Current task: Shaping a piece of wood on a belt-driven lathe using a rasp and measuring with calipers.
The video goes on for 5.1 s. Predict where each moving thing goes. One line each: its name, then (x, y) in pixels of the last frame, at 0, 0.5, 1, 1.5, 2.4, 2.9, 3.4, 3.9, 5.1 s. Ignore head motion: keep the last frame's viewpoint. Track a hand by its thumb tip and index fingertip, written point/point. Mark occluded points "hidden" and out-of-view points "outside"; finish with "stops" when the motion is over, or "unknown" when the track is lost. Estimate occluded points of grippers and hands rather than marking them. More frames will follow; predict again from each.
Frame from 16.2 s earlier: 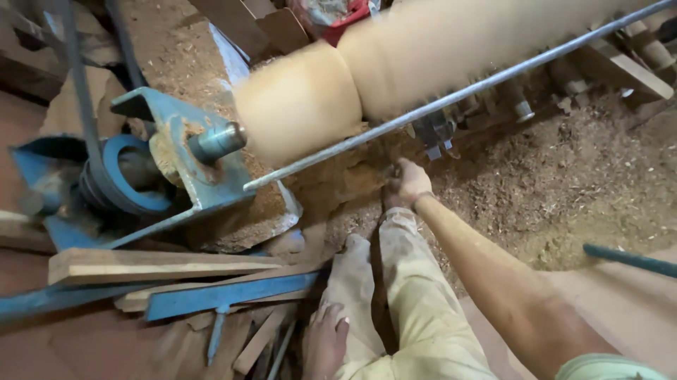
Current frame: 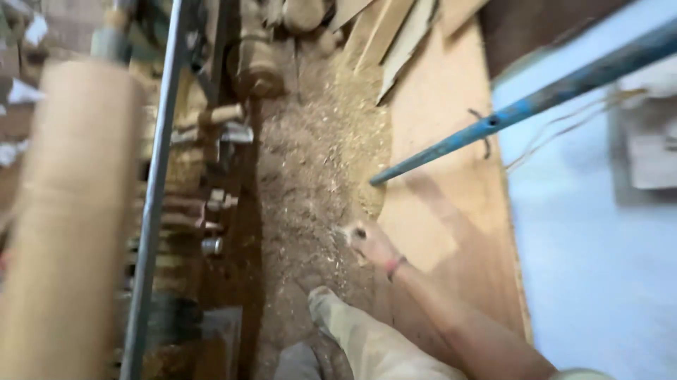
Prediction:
curved metal calipers: (349, 232) (430, 238) (395, 162) (421, 136) (418, 133) (417, 134) (412, 140) (414, 145) hidden
right hand: (348, 233)/(348, 231) (443, 235)/(442, 227) (401, 154)/(408, 157) (441, 118)/(438, 113) (439, 115)/(442, 113) (456, 114)/(454, 111) (454, 119)/(450, 118) (445, 123)/(451, 123) (339, 254)/(324, 254)

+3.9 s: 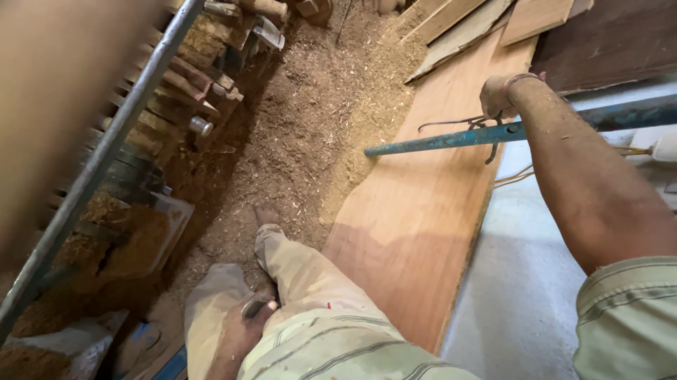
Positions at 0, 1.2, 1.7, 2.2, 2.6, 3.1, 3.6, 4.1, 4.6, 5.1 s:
flat steel rasp with rounded tip: (254, 308) (247, 322) (161, 327) (89, 328) (82, 323) (87, 327) (84, 337) (59, 372) outside (58, 366)
left hand: (273, 306)/(272, 302) (261, 317)/(260, 317) (152, 319)/(174, 315) (57, 328)/(80, 323) (51, 331)/(75, 321) (59, 334)/(78, 324) (50, 348)/(72, 341) outside/(51, 371) outside/(59, 373) (26, 376)/(51, 365)
right hand: (501, 116)/(505, 120) (339, 186)/(325, 181) (194, 340)/(206, 344) (139, 328)/(136, 333) (142, 326)/(144, 328) (143, 327)/(139, 321) (142, 335)/(141, 332) (125, 360)/(125, 356) (116, 372)/(117, 374) (124, 355)/(118, 351)

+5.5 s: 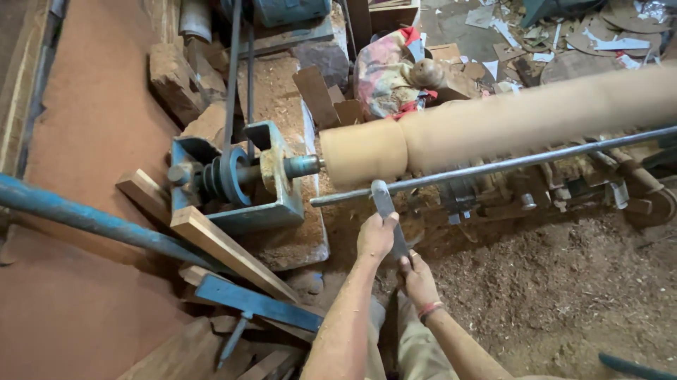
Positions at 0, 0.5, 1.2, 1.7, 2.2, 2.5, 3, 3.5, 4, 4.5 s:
flat steel rasp with rounded tip: (391, 224) (405, 224) (406, 227) (385, 225) (374, 227) (370, 226) (364, 224) stops
left hand: (395, 215)/(389, 222) (409, 214)/(402, 222) (410, 216)/(404, 224) (388, 215)/(383, 221) (377, 217)/(372, 223) (372, 216)/(368, 225) (366, 216)/(363, 223) (360, 216)/(356, 223) stops
right hand: (402, 257)/(397, 261) (414, 258)/(409, 262) (412, 261)/(407, 265) (395, 260)/(391, 265) (388, 259)/(385, 263) (384, 259)/(382, 264) (382, 257)/(380, 258) (379, 258)/(376, 256) (378, 261)/(376, 263) (381, 257)/(379, 255)

